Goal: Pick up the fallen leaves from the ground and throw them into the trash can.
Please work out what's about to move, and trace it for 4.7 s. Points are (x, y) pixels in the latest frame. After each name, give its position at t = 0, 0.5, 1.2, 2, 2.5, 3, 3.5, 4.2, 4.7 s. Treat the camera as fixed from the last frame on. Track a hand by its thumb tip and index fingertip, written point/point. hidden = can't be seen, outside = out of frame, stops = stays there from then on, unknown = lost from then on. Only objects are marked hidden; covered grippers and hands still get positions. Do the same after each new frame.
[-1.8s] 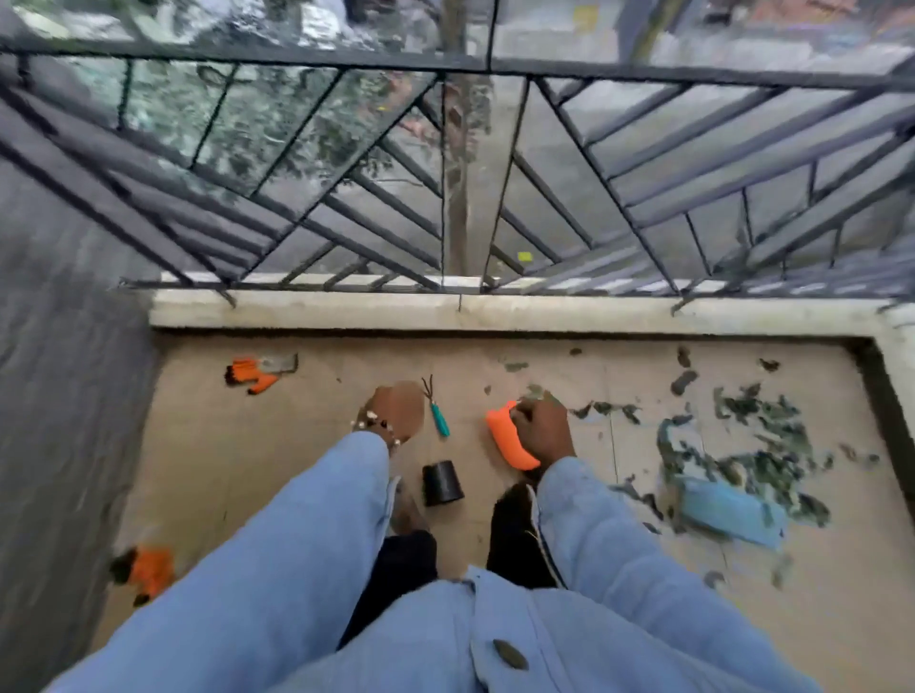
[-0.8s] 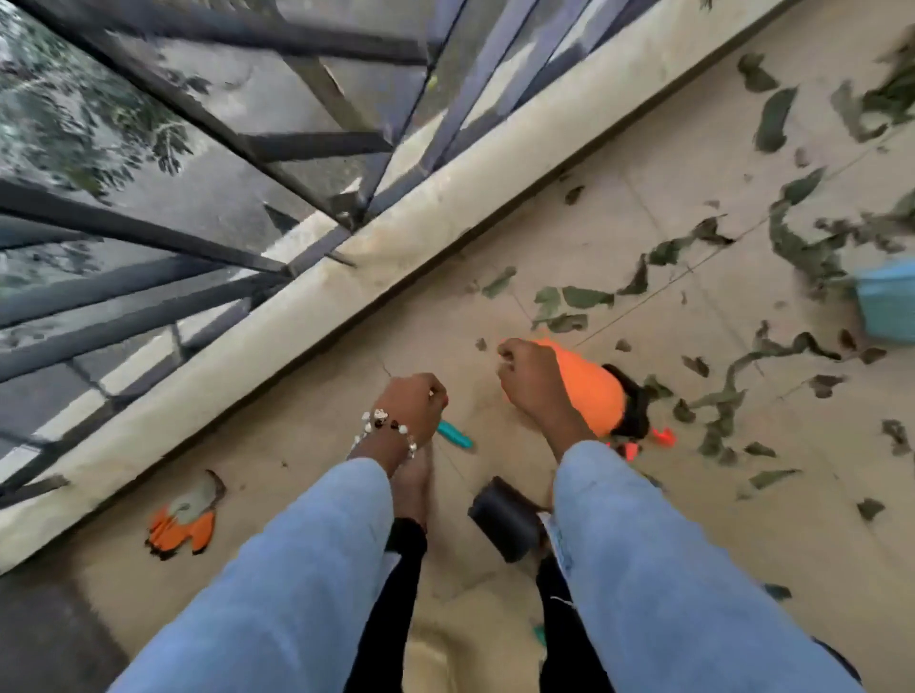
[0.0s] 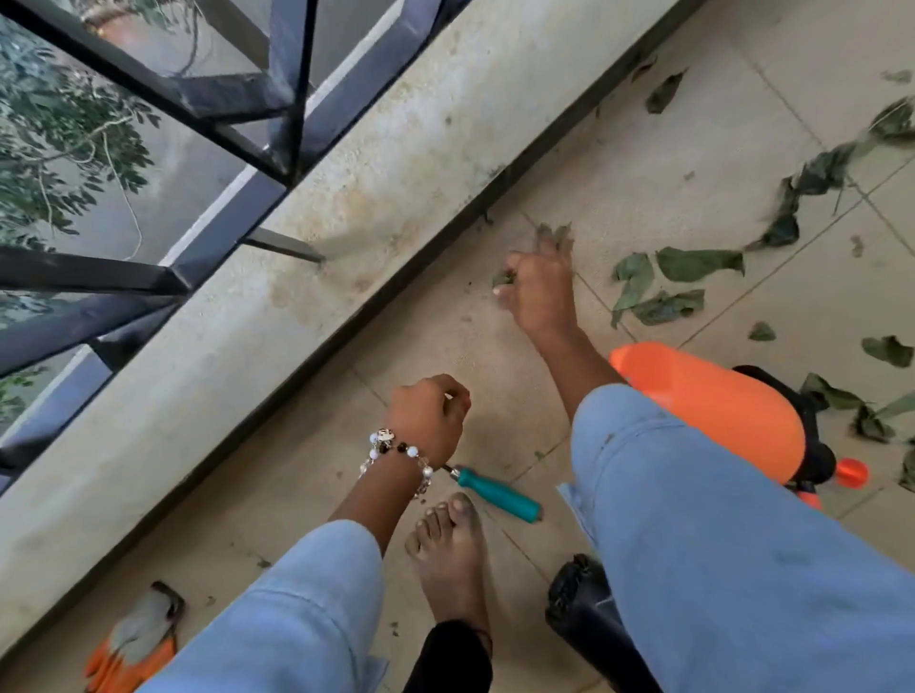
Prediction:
bunch of green leaves: (550, 239) (510, 351) outside (636, 281) (640, 254) (720, 261) (752, 200) (626, 201) (638, 198)
left hand: (457, 393)/(465, 393) (444, 400)/(455, 414) (824, 460)/outside (642, 163)/(664, 200) (592, 195)/(618, 232) (618, 200)/(643, 240) (621, 222)/(636, 259) (604, 134)/(641, 160) (645, 141)/(661, 170)
right hand: (507, 290)/(505, 275) (497, 343)/(504, 330) outside (655, 300)/(652, 283) (620, 283)/(598, 268) (693, 297)/(680, 288) (744, 209)/(775, 194) (750, 118)/(729, 109) (716, 149)/(697, 154)

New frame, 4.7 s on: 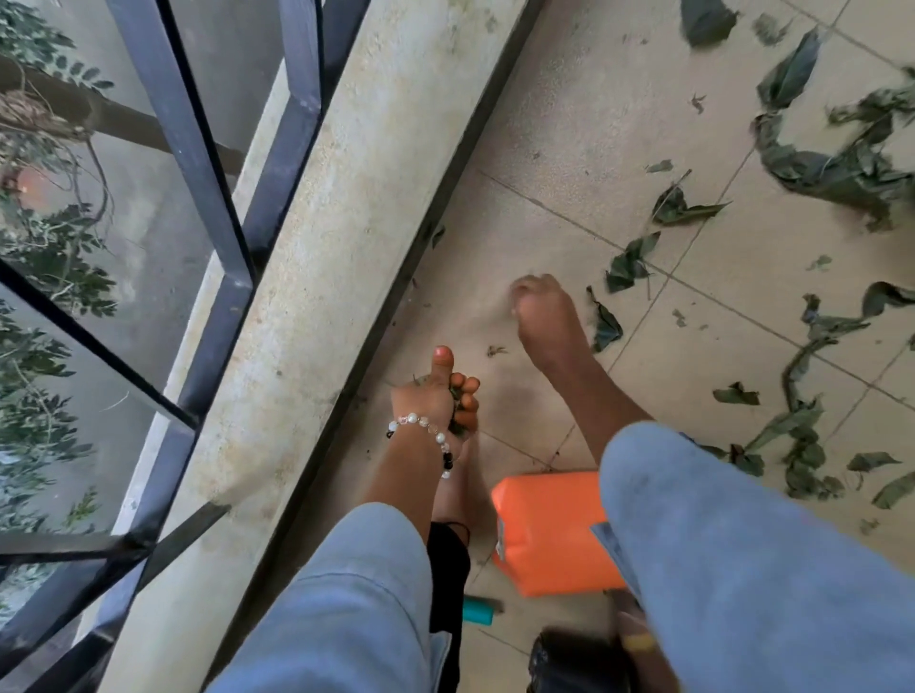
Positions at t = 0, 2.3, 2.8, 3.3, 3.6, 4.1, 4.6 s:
bunch of green leaves: (455, 400) hidden (599, 493) (737, 627) (731, 656) (711, 613) outside
right hand: (525, 297)/(517, 292) (673, 431)/(657, 427) (752, 458)/(733, 452) (743, 636)/(745, 630) (836, 672)/(829, 654) (694, 590)/(692, 569) outside

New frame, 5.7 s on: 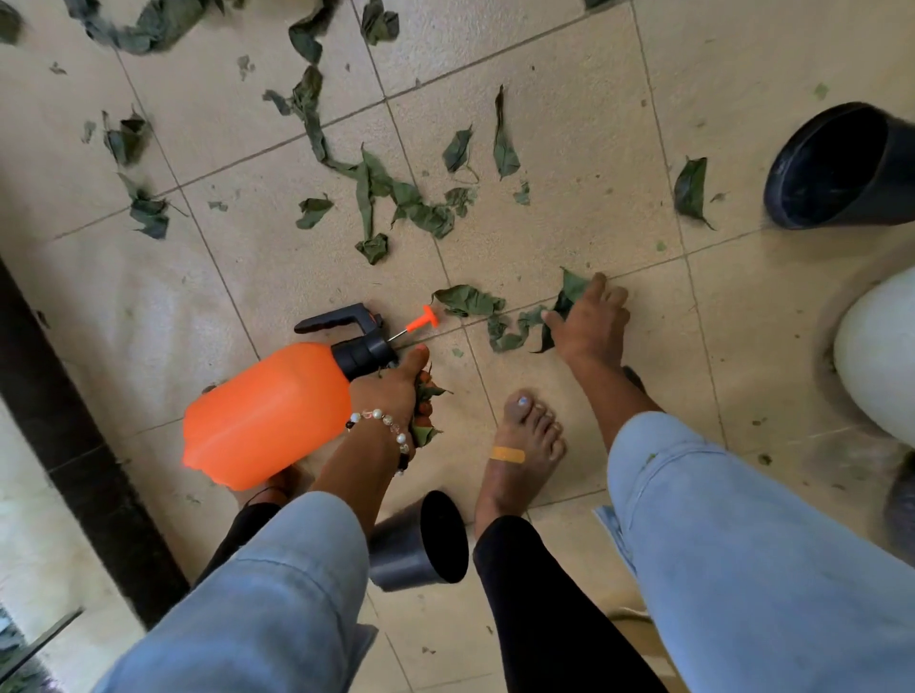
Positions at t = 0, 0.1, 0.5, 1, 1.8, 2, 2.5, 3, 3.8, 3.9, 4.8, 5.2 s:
bunch of green leaves: (425, 407) (425, 402) (428, 400) (395, 399) (369, 428) (360, 446) (792, 378) outside (473, 191) (524, 79) hidden hidden
left hand: (426, 345)/(426, 375) (428, 341)/(427, 371) (431, 339)/(433, 369) (402, 338)/(405, 371) (384, 357)/(383, 394) (378, 373)/(384, 406) (572, 277)/(684, 339) outside/(775, 31) (461, 172)/(460, 199) (473, 64)/(478, 105) unknown
right hand: (556, 309)/(603, 279) (562, 304)/(590, 284) (508, 371)/(501, 363) (481, 323)/(460, 273) (515, 363)/(516, 356) (469, 366)/(472, 356) (633, 360)/(584, 329) outside (620, 169)/(614, 165) (626, 91)/(627, 76) unknown

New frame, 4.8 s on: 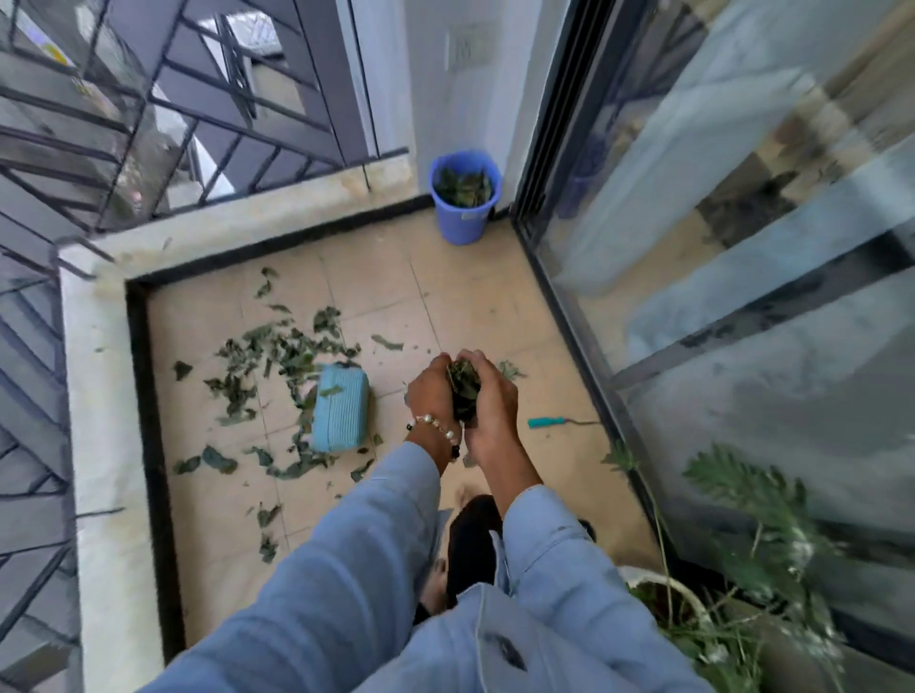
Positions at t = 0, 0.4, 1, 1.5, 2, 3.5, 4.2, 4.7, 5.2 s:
bunch of green leaves: (463, 386) (463, 251) (450, 139) (466, 145) (453, 198) (458, 188) stops
left hand: (450, 347)/(463, 361) (456, 195)/(469, 204) (437, 70)/(457, 79) (447, 82)/(468, 97) (443, 174)/(446, 176) (419, 294)/(423, 294) (545, 504)/(536, 503) outside outside/(368, 682)
right hand: (461, 353)/(451, 357) (458, 197)/(451, 203) (439, 54)/(436, 61) (461, 100)/(464, 107) (452, 175)/(466, 165) (406, 216)/(411, 222) (477, 447)/(486, 431) (410, 615)/(417, 599) (351, 567)/(354, 564)

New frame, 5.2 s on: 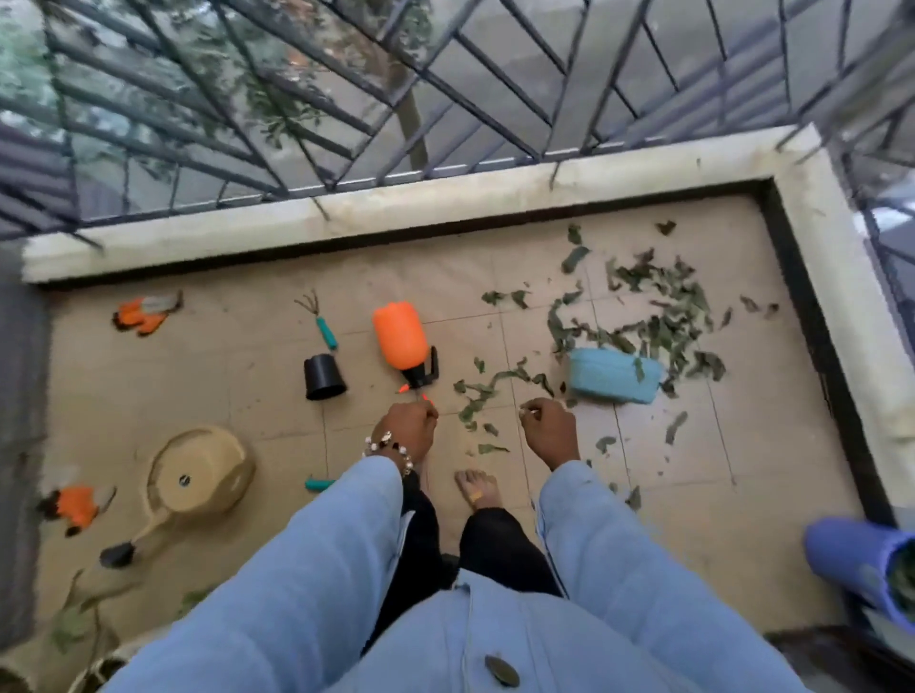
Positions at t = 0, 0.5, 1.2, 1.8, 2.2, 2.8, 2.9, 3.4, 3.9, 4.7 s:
bunch of green leaves: (492, 449) (492, 449) (472, 451) (468, 423) (471, 449) (469, 424) (466, 424) (470, 411) (440, 400) (432, 390)
left hand: (429, 415)/(433, 412) (429, 392)/(434, 394) (450, 413)/(452, 418) (467, 411)/(465, 425) (444, 403)/(448, 414) (440, 406)/(443, 407) (441, 404)/(444, 407) (441, 401)/(445, 403) (443, 384)/(445, 393) (441, 373)/(438, 381)
right hand: (525, 411)/(523, 411) (500, 431)/(500, 430) (480, 459)/(480, 453) (467, 430)/(467, 425) (471, 446)/(476, 442) (469, 429)/(473, 421) (470, 427)/(470, 421) (465, 422)/(466, 418) (441, 409)/(433, 407) (486, 387)/(488, 381)

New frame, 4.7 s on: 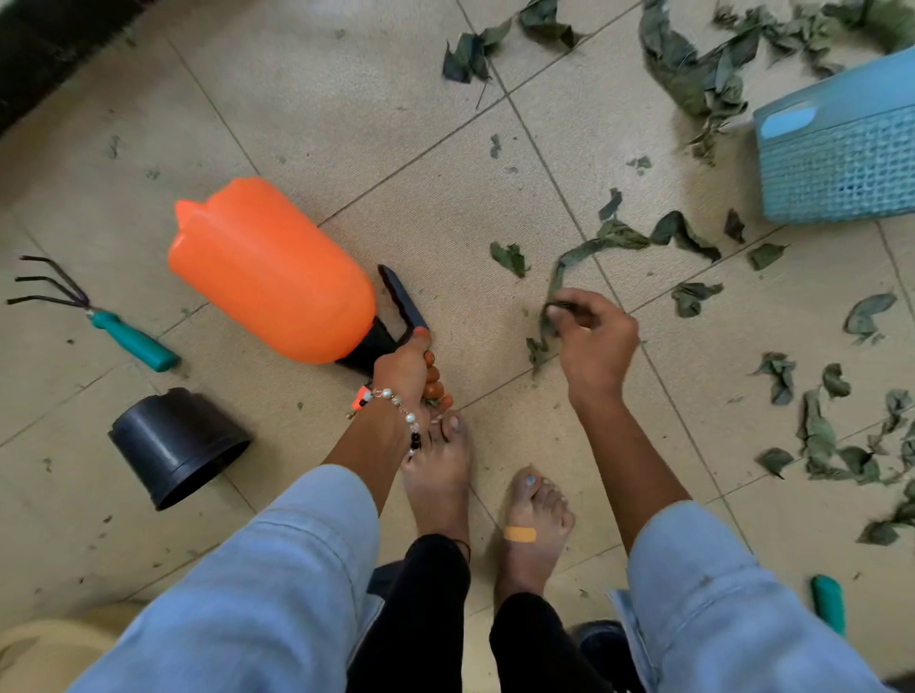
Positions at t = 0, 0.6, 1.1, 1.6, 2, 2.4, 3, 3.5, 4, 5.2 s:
bunch of green leaves: (427, 383) (453, 391) (471, 388) (451, 302) (441, 295) (441, 282) outside (385, 69) (385, 67) outside
left hand: (429, 330)/(432, 361) (444, 339)/(463, 368) (452, 335)/(493, 360) (420, 212)/(431, 273) (429, 199)/(428, 267) (441, 218)/(440, 248) outside/(441, 35) (376, 39)/(382, 25) outside/(402, 28) outside
right hand: (555, 312)/(555, 294) (562, 361)/(555, 340) (469, 401)/(447, 384) (587, 256)/(593, 235) (562, 261)/(563, 258) (526, 263)/(524, 263) outside (494, 48)/(468, 17) (541, 9)/outside outside

